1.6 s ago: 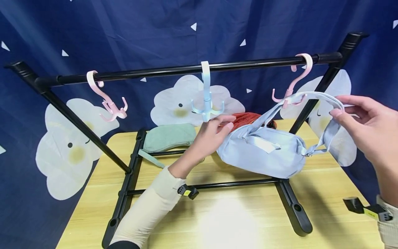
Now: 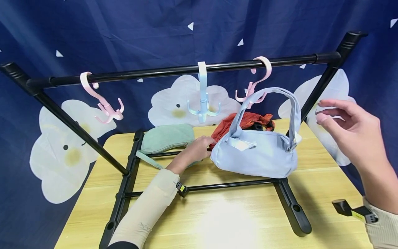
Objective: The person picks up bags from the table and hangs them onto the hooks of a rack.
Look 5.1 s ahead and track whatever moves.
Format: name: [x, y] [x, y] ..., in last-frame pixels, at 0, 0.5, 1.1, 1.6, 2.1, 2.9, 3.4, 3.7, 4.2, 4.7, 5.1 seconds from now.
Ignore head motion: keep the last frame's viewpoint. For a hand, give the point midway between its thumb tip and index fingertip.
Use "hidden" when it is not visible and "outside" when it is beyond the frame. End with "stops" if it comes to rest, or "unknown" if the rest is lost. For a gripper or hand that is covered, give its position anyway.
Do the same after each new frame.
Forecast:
red waist bag with orange strap: [234, 125] [234, 125] [227, 126] [220, 128] [216, 129] [215, 126] [212, 125] [211, 125] [209, 127] [205, 129] [205, 129]
left hand: [215, 150] [214, 149] [201, 142] [192, 142] [194, 143] [202, 143] [202, 146] [197, 147] [197, 145] [192, 144] [199, 146]
right hand: [319, 111] [306, 124] [322, 121] [304, 138] [248, 160] [204, 145] [196, 137] [199, 144] [205, 143] stops

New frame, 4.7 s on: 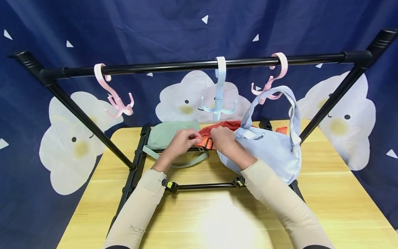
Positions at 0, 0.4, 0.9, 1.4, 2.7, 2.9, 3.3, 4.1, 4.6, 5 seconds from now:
red waist bag with orange strap: [221, 127] [221, 128] [221, 128] [209, 136] [211, 137] [211, 137] [211, 137] [214, 140] [214, 144] [211, 154]
left hand: [200, 141] [207, 144] [205, 142] [195, 134] [197, 121] [196, 122] [196, 123] [201, 126] [204, 126] [203, 123]
right hand: [215, 139] [214, 139] [217, 138] [218, 133] [215, 129] [218, 129] [222, 129] [233, 126] [238, 126] [243, 121]

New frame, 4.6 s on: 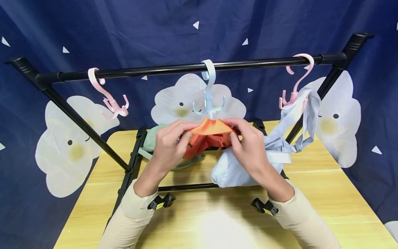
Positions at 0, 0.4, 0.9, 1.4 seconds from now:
red waist bag with orange strap: [205, 143] [202, 153] [198, 166] [197, 169]
left hand: [194, 126] [193, 123] [193, 122] [193, 118]
right hand: [228, 125] [232, 121] [231, 119] [229, 116]

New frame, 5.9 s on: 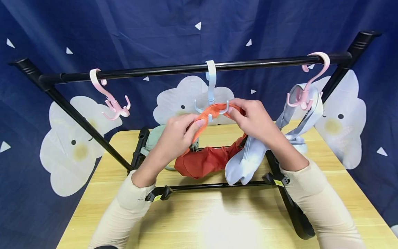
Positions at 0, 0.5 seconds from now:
right hand: [227, 108] [224, 119]

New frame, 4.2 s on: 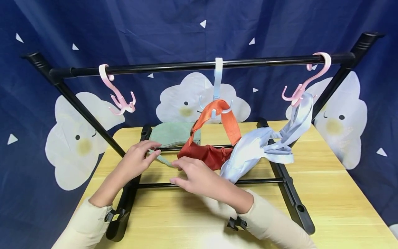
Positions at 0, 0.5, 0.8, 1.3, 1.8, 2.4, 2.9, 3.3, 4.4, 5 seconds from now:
left hand: [159, 149] [158, 153] [159, 155] [157, 158] [159, 160] [161, 161] [163, 168] [163, 170] [161, 167] [159, 162]
right hand: [169, 173] [164, 175] [162, 174] [166, 173] [173, 173] [176, 172] [177, 173] [177, 173] [175, 172] [168, 168]

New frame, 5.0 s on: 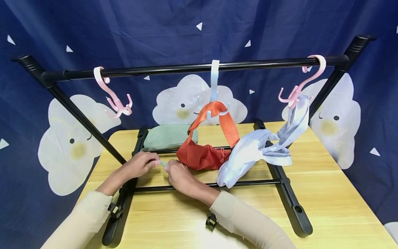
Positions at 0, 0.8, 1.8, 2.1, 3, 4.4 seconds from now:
mint green shoulder bag: [169, 138] [167, 138] [164, 140] [159, 141] [150, 146] [142, 144]
left hand: [156, 165] [152, 159] [146, 147] [144, 145] [139, 141] [124, 134]
right hand: [165, 171] [161, 165] [157, 152] [156, 149] [155, 138] [151, 129]

